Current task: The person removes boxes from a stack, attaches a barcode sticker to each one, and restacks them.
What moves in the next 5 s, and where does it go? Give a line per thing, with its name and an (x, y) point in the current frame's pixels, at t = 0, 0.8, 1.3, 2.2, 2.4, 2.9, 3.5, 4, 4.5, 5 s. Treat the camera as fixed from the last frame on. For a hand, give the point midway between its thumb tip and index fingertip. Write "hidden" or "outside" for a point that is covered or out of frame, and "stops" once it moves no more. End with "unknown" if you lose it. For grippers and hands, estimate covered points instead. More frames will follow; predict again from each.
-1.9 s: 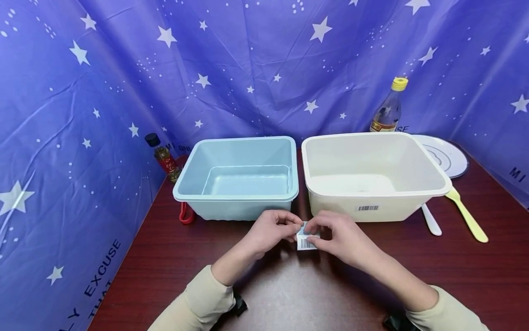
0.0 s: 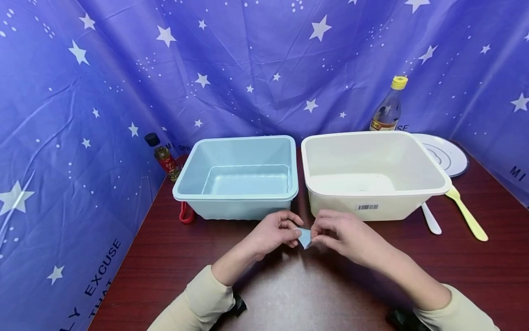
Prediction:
white barcode sticker: hidden (314, 248) (313, 244) (314, 247) (315, 251) (311, 234) (309, 222) (304, 218) (293, 219) (277, 218)
light blue backing paper: (304, 238) (303, 252) (302, 260) stops
left hand: (306, 232) (304, 243) (302, 248) (314, 244) (313, 247) (305, 233) (302, 224) (299, 220) (288, 222) (274, 225)
right hand: (316, 243) (321, 242) (322, 242) (321, 246) (318, 246) (328, 227) (325, 227) (322, 225) (309, 226) (294, 227)

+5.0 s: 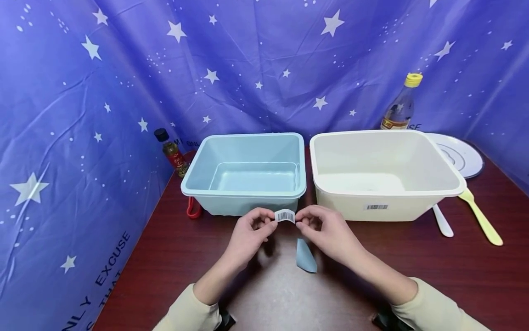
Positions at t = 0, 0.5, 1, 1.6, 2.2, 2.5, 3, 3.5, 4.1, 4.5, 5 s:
white barcode sticker: (284, 216) (271, 213) (259, 212) (248, 208) stops
left hand: (281, 223) (268, 223) (256, 221) (246, 219) (244, 215) (243, 215) (239, 214) (252, 215) (285, 218) (304, 211) (323, 206)
right hand: (301, 225) (287, 225) (273, 225) (260, 222) (261, 222) (262, 221) (266, 222) (275, 229) (292, 227) (310, 213) (338, 189)

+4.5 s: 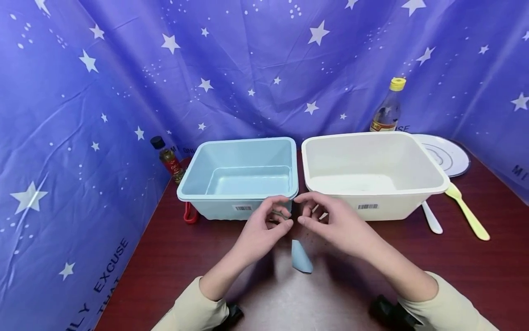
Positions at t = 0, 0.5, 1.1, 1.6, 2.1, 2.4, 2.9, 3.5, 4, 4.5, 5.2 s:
white plastic bin: (371, 176) (371, 176) (371, 176) (371, 176) (372, 176) (372, 176) (372, 176) (377, 168) (381, 165) (388, 152) (388, 132)
left hand: (295, 211) (313, 206) (322, 198) (322, 188) (324, 182) (323, 178) (325, 177) (325, 175) (325, 171) (323, 164) (303, 156)
right hand: (301, 213) (326, 189) (389, 155) (439, 141) (441, 160) (440, 171) (426, 174) (436, 163) (444, 160) (459, 156) (469, 151)

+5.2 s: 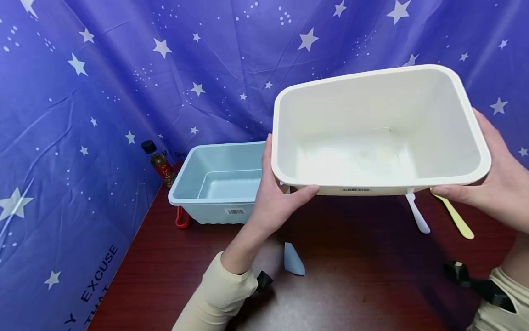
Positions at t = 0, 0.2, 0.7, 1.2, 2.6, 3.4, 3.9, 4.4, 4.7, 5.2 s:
white plastic bin: (375, 134) (368, 129) (342, 127) (313, 129) (265, 132) (243, 133) (229, 134) (218, 137) (219, 141) (222, 147)
left hand: (294, 158) (287, 155) (267, 150) (244, 151) (205, 155) (182, 156) (170, 157) (162, 158) (164, 159) (172, 159)
right hand: (450, 153) (443, 152) (413, 147) (379, 143) (322, 141) (297, 141) (285, 144) (274, 148) stops

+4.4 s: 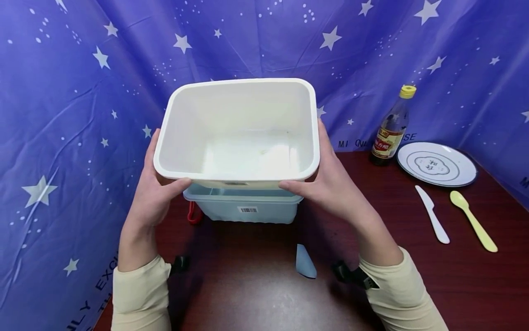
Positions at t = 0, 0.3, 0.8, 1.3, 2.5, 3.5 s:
white plastic bin: (238, 134) (239, 139) (240, 145) (243, 152) (246, 164) (247, 167)
left hand: (181, 153) (183, 154) (190, 155) (199, 160) (208, 173) (202, 168)
right hand: (296, 147) (295, 147) (292, 149) (290, 154) (287, 172) (303, 163)

